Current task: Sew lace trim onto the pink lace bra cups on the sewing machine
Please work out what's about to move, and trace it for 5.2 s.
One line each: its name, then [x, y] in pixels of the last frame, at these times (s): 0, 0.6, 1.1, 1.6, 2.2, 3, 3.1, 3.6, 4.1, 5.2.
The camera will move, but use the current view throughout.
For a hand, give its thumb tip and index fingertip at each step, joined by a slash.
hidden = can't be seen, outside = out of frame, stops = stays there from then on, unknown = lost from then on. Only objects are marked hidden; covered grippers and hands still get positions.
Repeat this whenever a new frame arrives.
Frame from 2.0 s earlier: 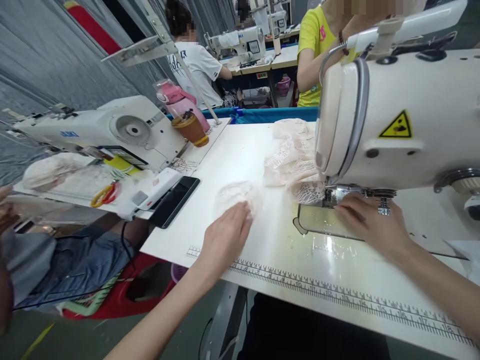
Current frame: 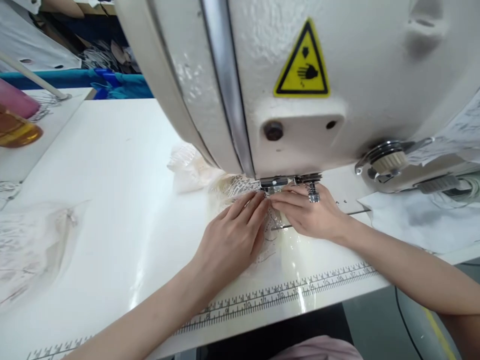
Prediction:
pink lace bra cup: [265, 240] [261, 232] [261, 228] [259, 225] [250, 209] [256, 212] [257, 211] [254, 212] [257, 212] [252, 206]
left hand: [263, 222]/[270, 200] [259, 215]/[267, 195] [259, 213]/[266, 193] [258, 212]/[267, 193] [231, 243]/[235, 234] [253, 219]/[270, 200] [252, 219]/[269, 200] [249, 216]/[267, 197] [257, 216]/[267, 196] [245, 219]/[258, 198]
right hand: [288, 203]/[273, 206] [288, 200]/[275, 202] [287, 200]/[274, 199] [290, 200]/[274, 200] [279, 217]/[265, 217] [274, 210]/[269, 219] [274, 210]/[269, 219] [274, 207]/[265, 216] [284, 201]/[271, 210] [273, 208]/[264, 214]

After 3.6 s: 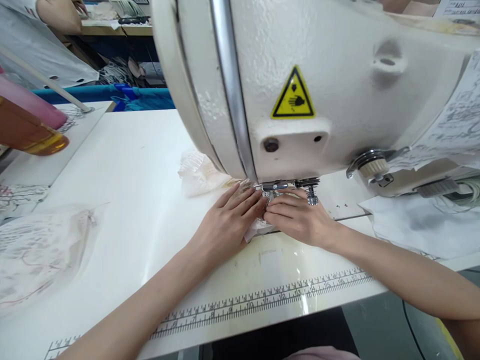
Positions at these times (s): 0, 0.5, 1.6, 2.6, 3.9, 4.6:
pink lace bra cup: [257, 215] [260, 215] [255, 209] [256, 206] [246, 202] [252, 206]
left hand: [253, 218]/[269, 200] [260, 219]/[270, 200] [248, 221]/[261, 201] [259, 220]/[263, 200] [254, 224]/[253, 228] [255, 226]/[255, 231]
right hand: [276, 210]/[268, 219] [285, 205]/[273, 213] [276, 210]/[266, 216] [281, 203]/[274, 206] [268, 223]/[267, 222] [268, 232]/[269, 232]

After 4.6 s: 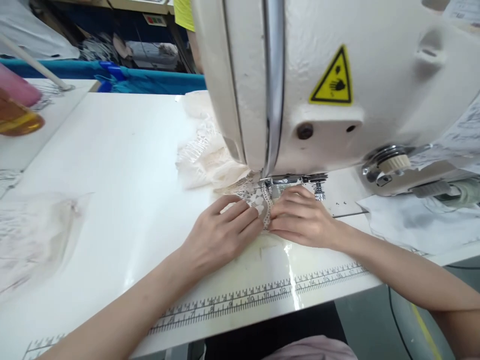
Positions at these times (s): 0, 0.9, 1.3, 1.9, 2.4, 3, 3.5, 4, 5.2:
pink lace bra cup: [253, 200] [251, 203] [254, 204] [259, 204] [256, 203] [251, 193] [246, 188] [238, 181] [234, 180]
left hand: [256, 221]/[255, 226] [248, 220]/[264, 196] [258, 221]/[267, 197] [261, 224]/[270, 197] [263, 221]/[273, 198] [258, 212]/[265, 204] [254, 209]/[261, 204] [257, 213]/[266, 194] [258, 210]/[263, 189]
right hand: [269, 227]/[270, 227] [266, 224]/[261, 230] [275, 216]/[267, 224] [283, 203]/[281, 212] [282, 201]/[281, 201] [276, 207]/[269, 214] [278, 203]/[267, 210] [283, 194]/[272, 198] [272, 203]/[266, 195]

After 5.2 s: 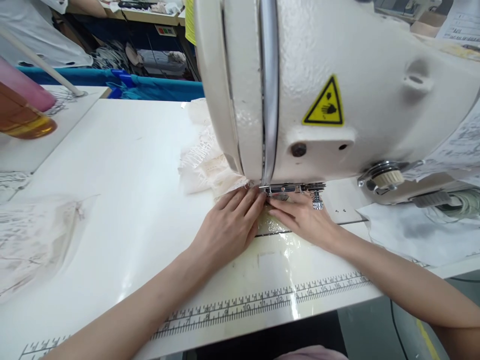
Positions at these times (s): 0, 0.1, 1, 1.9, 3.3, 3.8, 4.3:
pink lace bra cup: [236, 186] [236, 185] [233, 182] [232, 180] [227, 162] stops
pink lace bra cup: [36, 245] [36, 245] [36, 245] [36, 245] hidden [22, 280] [33, 331]
pink lace bra cup: hidden hidden hidden hidden outside [120, 233] [131, 256]
left hand: [259, 216]/[265, 195] [259, 216]/[267, 195] [258, 215]/[268, 196] [259, 215]/[266, 195] [111, 221]/[98, 200] [117, 262]/[125, 249] [87, 261]/[110, 252]

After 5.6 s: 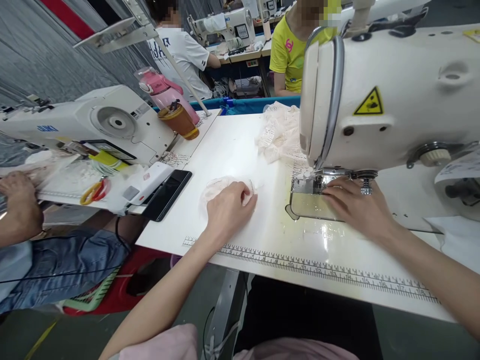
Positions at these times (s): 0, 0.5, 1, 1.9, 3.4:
pink lace bra cup: [227, 200] [217, 200] [249, 207] [308, 221] [315, 209]
left hand: [253, 195]/[248, 199] [210, 181]/[206, 187] unknown

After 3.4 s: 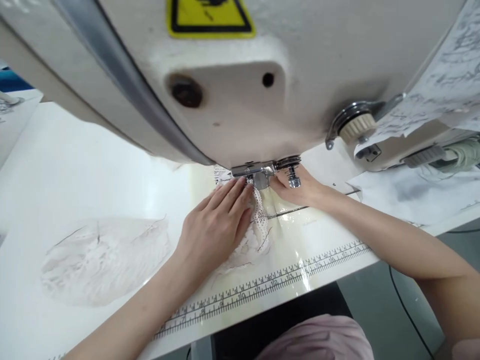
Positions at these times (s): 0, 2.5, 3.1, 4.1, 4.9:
pink lace bra cup: [244, 232] [241, 231] [234, 209] [229, 208] [237, 206]
left hand: [252, 211]/[257, 184] [250, 208]/[253, 187] [218, 257]/[226, 247] [239, 228]/[252, 216] [250, 224]/[259, 212]

